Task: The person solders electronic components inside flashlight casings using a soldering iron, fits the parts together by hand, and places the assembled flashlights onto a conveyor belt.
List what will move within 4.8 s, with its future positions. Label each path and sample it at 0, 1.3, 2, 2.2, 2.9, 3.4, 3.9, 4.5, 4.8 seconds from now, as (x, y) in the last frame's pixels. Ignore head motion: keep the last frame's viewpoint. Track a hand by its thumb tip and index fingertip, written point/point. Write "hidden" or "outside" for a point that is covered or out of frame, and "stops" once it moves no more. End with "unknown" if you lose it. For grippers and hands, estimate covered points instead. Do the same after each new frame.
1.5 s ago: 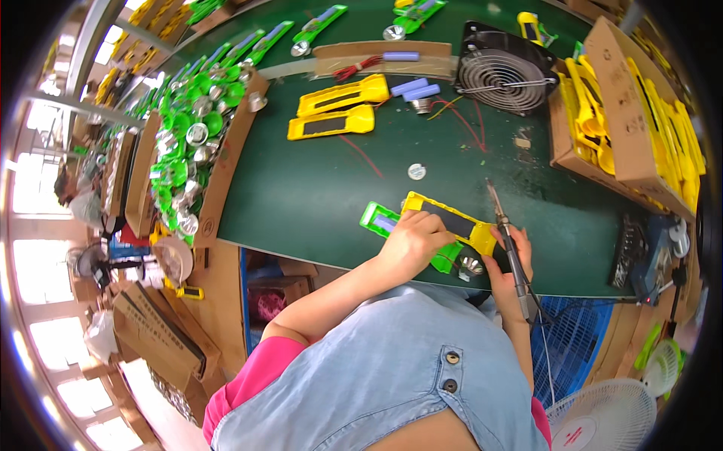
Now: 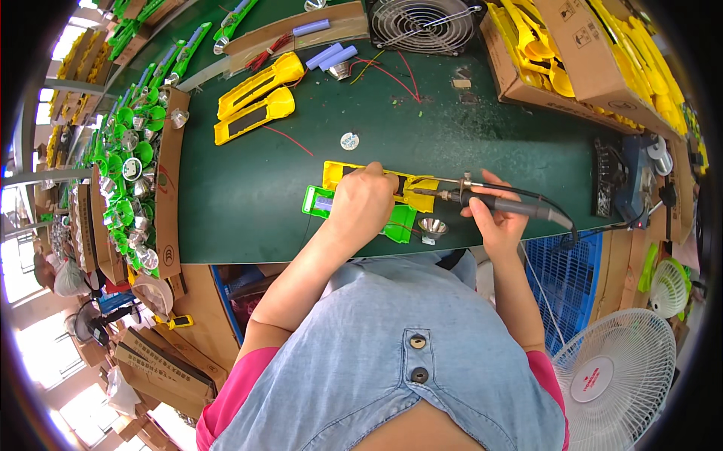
soldering iron with gray handle: (488, 202) (468, 215) (474, 233) (473, 232) (483, 232) (476, 237) stops
yellow flashlight casing with solar panel: (381, 185) (389, 159) stops
green flashlight casing with battery and circuit board: (359, 214) (379, 199) stops
left hand: (388, 190)/(391, 190) (395, 203)/(396, 198) (386, 206)/(383, 202) (385, 205)/(383, 201) (383, 203)/(382, 198) (387, 202)/(380, 200) (332, 199)/(339, 187) (378, 221)/(394, 210) (379, 221)/(394, 210)
right hand: (470, 203)/(475, 189) (439, 220)/(454, 191) (461, 232)/(472, 218) (458, 232)/(469, 217) (471, 230)/(482, 217) (464, 236)/(473, 223) stops

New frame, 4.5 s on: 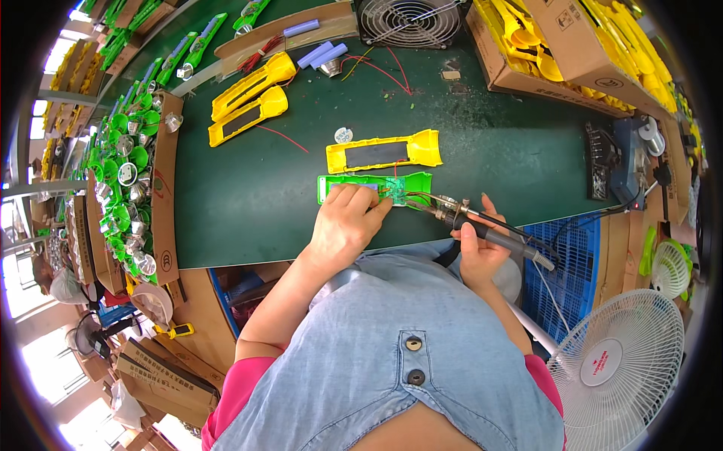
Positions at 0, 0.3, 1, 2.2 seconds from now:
soldering iron with gray handle: (478, 227) (475, 227) (498, 215) (547, 186)
yellow flashlight casing with solar panel: (383, 152) (383, 152) (383, 152) outside
green flashlight casing with battery and circuit board: (375, 189) (375, 189) (375, 189) outside
left hand: (375, 215)/(390, 203) (376, 215)/(391, 203) (381, 210)/(392, 199) outside/(231, 8)
right hand: (462, 227)/(471, 212) (460, 227)/(469, 212) (489, 213)/(495, 201) (541, 178)/(545, 171)

